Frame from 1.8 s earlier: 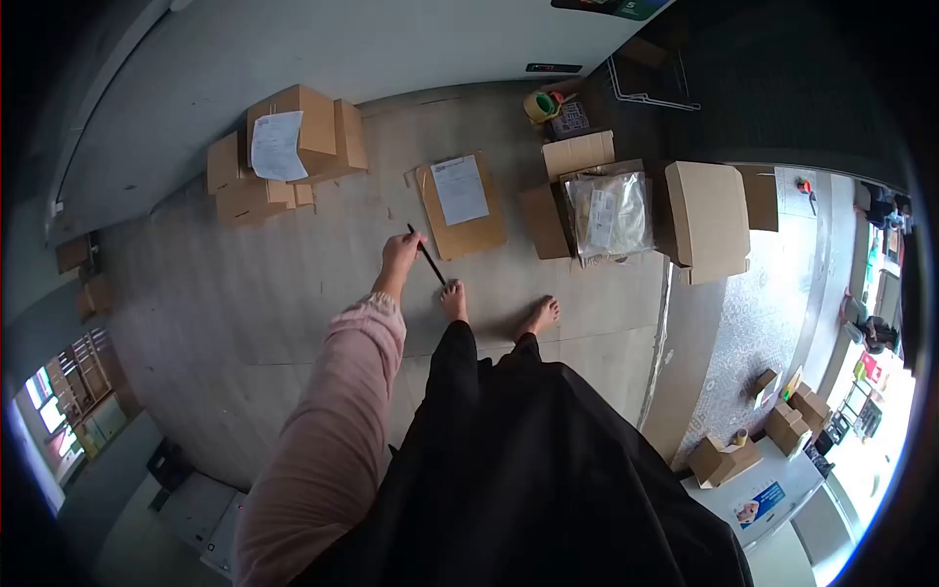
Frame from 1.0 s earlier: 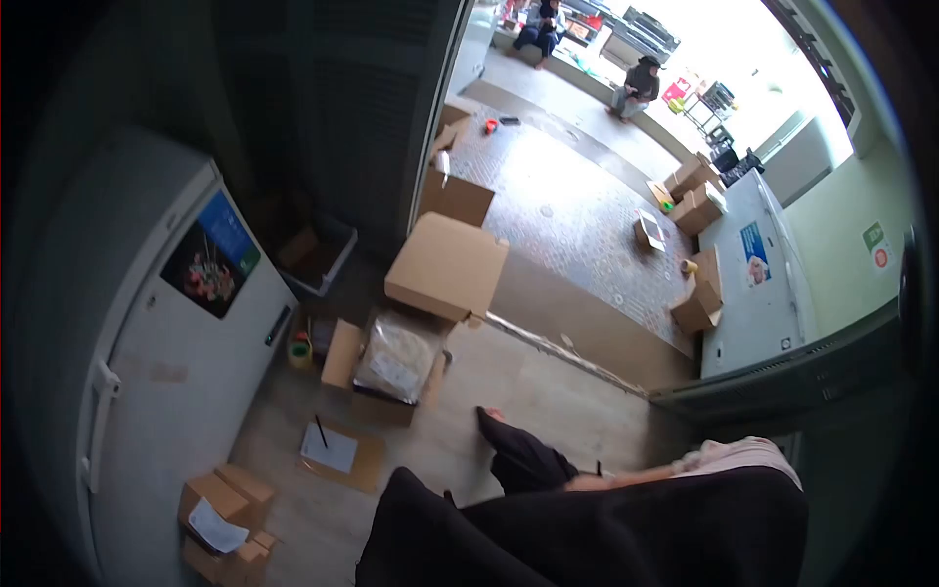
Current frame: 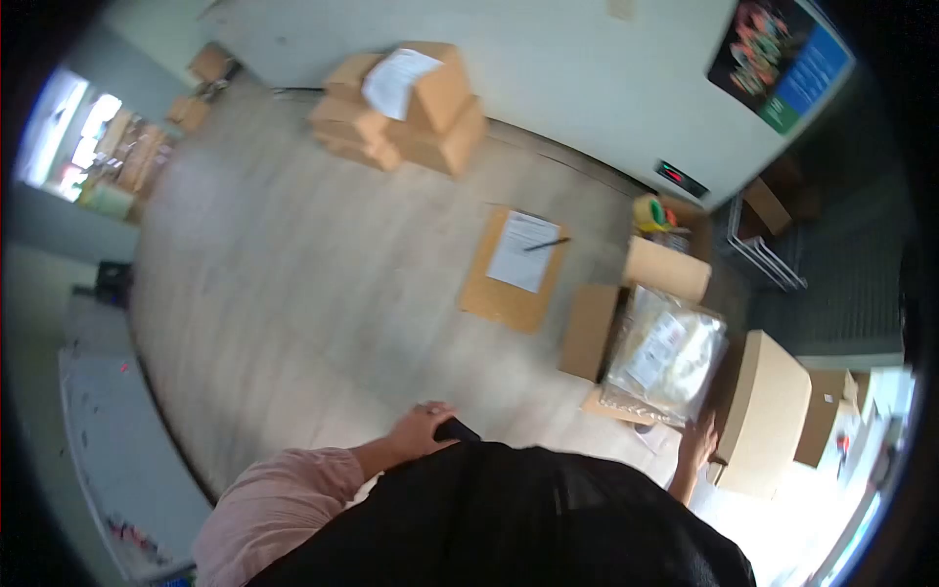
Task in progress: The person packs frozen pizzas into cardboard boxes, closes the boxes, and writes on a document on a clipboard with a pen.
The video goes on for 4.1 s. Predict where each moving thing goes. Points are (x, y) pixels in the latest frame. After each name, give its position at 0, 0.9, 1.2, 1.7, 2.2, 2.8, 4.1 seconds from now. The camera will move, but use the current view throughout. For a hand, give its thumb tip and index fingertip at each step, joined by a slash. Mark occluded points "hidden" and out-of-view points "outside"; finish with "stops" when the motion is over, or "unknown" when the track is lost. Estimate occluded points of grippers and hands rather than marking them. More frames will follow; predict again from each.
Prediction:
stack of bagged frozen pizzas: (665, 354) (671, 352) (675, 352) (672, 367) (603, 340) (530, 306) (530, 303)
smartphone with purple case: hidden hidden hidden hidden (681, 377) (671, 338) (723, 445)
plastic-wrapped cardboard insulation sheet: (624, 402) (624, 402) (624, 402) (624, 402) (624, 402) (624, 402) (668, 361)
left hand: (453, 441)/(453, 411) (434, 246)/(423, 236) (432, 246)/(423, 238) (639, 312)/(637, 312) (582, 304)/(587, 303) (501, 289)/(508, 289) (496, 287)/(505, 293)
right hand: (689, 425)/(709, 413) (708, 388)/(702, 396) (708, 386)/(699, 399) (700, 382)/(696, 391) (621, 396)/(637, 386) (644, 336)/(678, 339) (665, 401)/(664, 400)

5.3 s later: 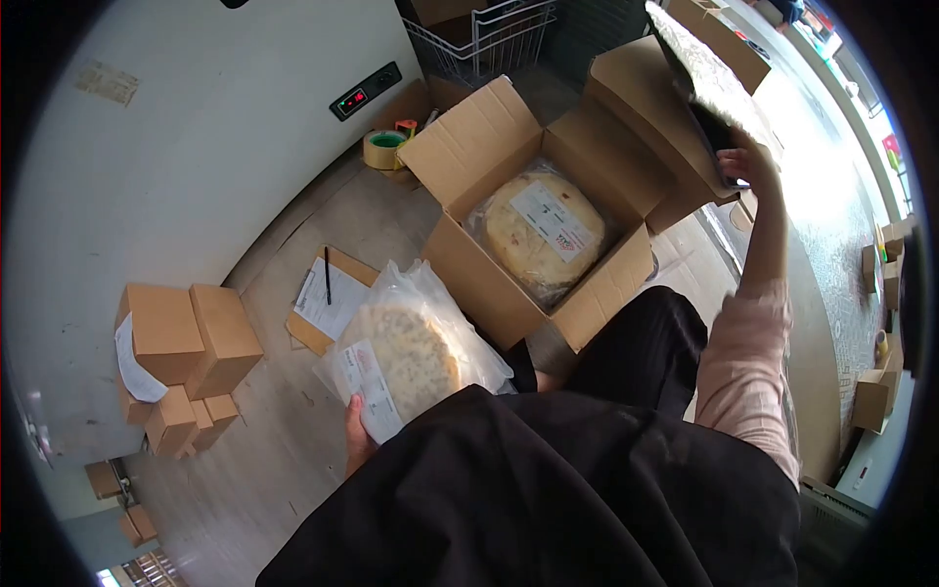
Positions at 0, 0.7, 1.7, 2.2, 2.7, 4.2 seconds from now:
stack of bagged frozen pizzas: (403, 357) (390, 368) (389, 365) (413, 288) (545, 240) (528, 221)
bagged frozen pizza: (540, 230) (540, 230) (515, 256) (563, 232) hidden hidden
open cardboard carton: (531, 235) (543, 246) (557, 210) stops
left hand: (350, 394)/(373, 381) (343, 407)/(360, 386) (348, 406)/(363, 388) (352, 332)/(369, 313) (509, 243)/(455, 215) (319, 357)/(308, 339)
right hand: (734, 127)/(727, 132) (483, 344)/(477, 331) (592, 243)/(582, 249) (587, 215)/(585, 212) (589, 239)/(611, 208) (339, 262)/(336, 263)

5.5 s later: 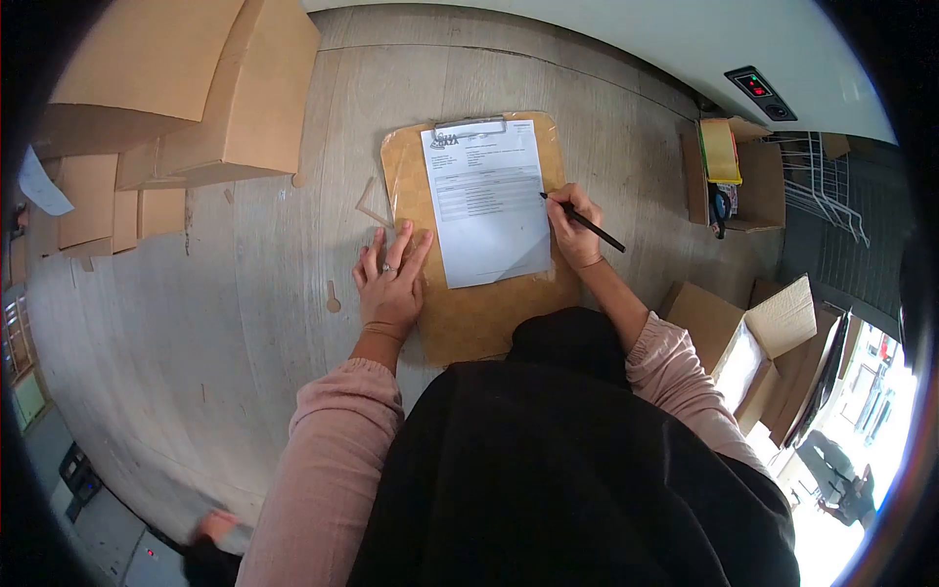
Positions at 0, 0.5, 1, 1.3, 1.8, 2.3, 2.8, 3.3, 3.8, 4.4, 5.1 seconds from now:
black pen: (584, 222) (590, 218) (603, 200) (590, 224) (540, 216) (583, 200) (534, 237) (574, 222) (569, 220) (572, 209) (555, 252)
right hand: (550, 200)/(556, 204) (553, 197)/(560, 202) (573, 175)/(572, 173) (595, 196)/(588, 182) (550, 250)/(551, 217) (570, 196)/(564, 178) (526, 238)/(527, 231) (563, 215)/(569, 214) (555, 212)/(562, 216) (564, 212)/(568, 204) (812, 458)/(817, 457)

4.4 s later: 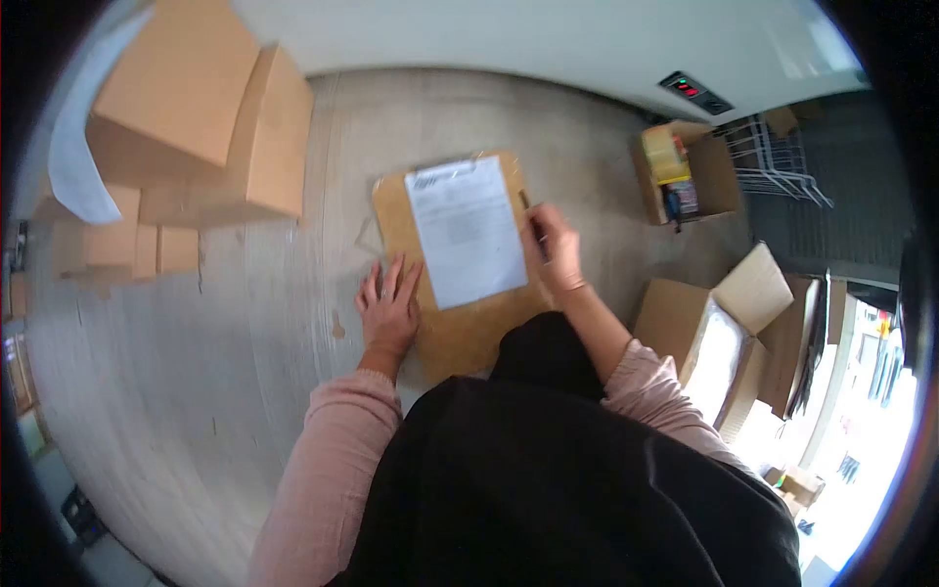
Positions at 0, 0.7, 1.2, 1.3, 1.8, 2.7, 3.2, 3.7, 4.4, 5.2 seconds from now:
black pen: (534, 225) (520, 257) (520, 257) (520, 257) (520, 257) (520, 257) (520, 257) (520, 257) (520, 257) hidden
smartphone with purple case: hidden (832, 465) (832, 465) (832, 465) (832, 465) (809, 400) (726, 342) (657, 295) (683, 366) (683, 366)
plastic-wrapped cardboard insulation sheet: (813, 346) (836, 390) (830, 363) (867, 356) (838, 459) (552, 450) (536, 421) (538, 535) (538, 535) hidden
flat cardboard pizza box: (792, 346) (792, 346) (792, 346) (792, 346) (792, 346) (792, 346) (792, 346) (792, 346) (803, 346) (784, 422)
left hand: (408, 297)/(417, 265) (402, 290)/(415, 265) (730, 395)/(743, 387) (745, 411)/(752, 404) (711, 456)/(732, 375) (432, 428)/(400, 401) (368, 370)/(369, 354) (278, 383)/(274, 371) (421, 330)/(422, 317) (792, 436)/(812, 443)
right hand: (528, 228)/(530, 220) (816, 415)/(822, 413) (835, 376)/(840, 369) (861, 385)/(866, 389) (780, 493)/(800, 487) (779, 413)/(815, 389) (720, 310)/(676, 275) (608, 262)/(620, 248) (799, 420)/(795, 403) (786, 496)/(794, 472)

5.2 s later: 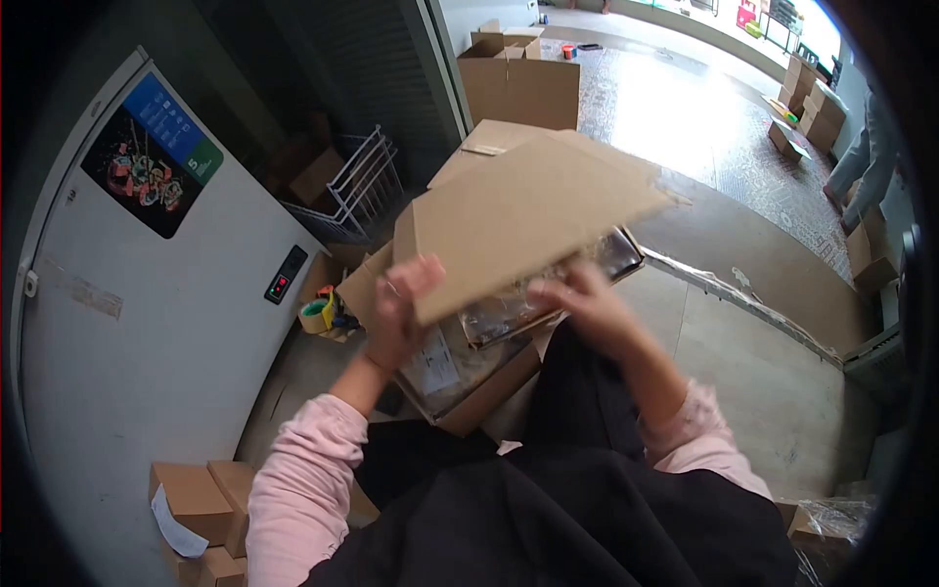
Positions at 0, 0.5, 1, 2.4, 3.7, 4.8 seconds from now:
flat cardboard pizza box: (528, 235) (512, 231) (488, 245) (517, 227) (525, 220) (526, 207)
left hand: (424, 301)/(432, 265) (335, 152)/(335, 156) (338, 134)/(336, 148) (356, 174)/(384, 188) (449, 234)/(440, 220) (428, 263)/(434, 261)
right hand: (538, 283)/(537, 250) (509, 320)/(480, 298) (503, 232)/(499, 218) (576, 135)/(579, 136) (608, 193)/(598, 189) (654, 230)/(655, 230)

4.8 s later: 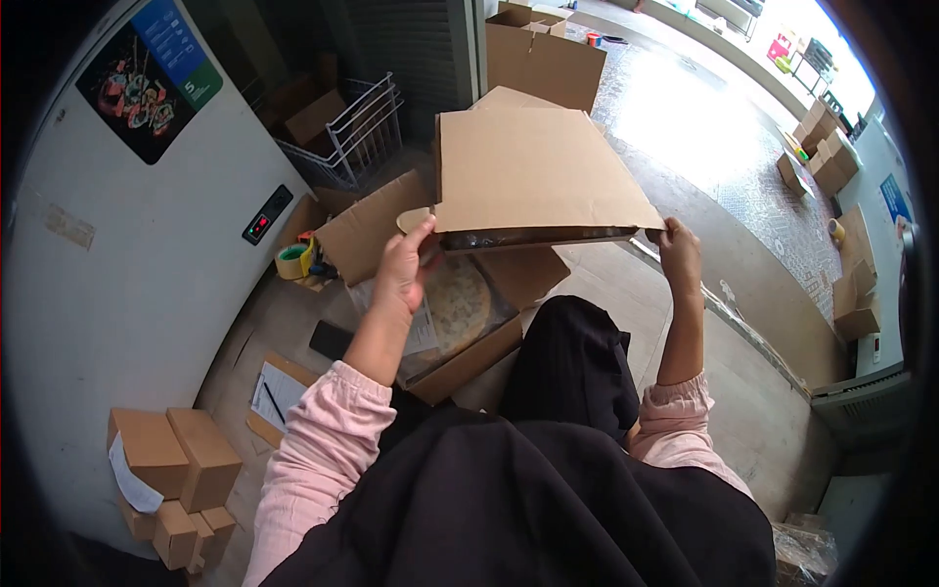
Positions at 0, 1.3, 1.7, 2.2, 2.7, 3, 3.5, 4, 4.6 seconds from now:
flat cardboard pizza box: (540, 176) (544, 180) (541, 185) (535, 205) stops
left hand: (428, 216)/(434, 215) (479, 264)/(452, 225) (440, 261)/(438, 229) (406, 224)/(426, 234) (418, 229)/(432, 235) (423, 231)/(434, 236) (423, 230)/(433, 234) (415, 231)/(427, 236) (414, 226)/(421, 234)
right hand: (662, 226)/(663, 226) (647, 213)/(639, 194) (637, 231)/(630, 212) (636, 258)/(627, 255) (620, 255)/(616, 245) (618, 241)/(612, 241) (626, 251)/(623, 238) (622, 263)/(618, 254) (615, 273)/(614, 260)

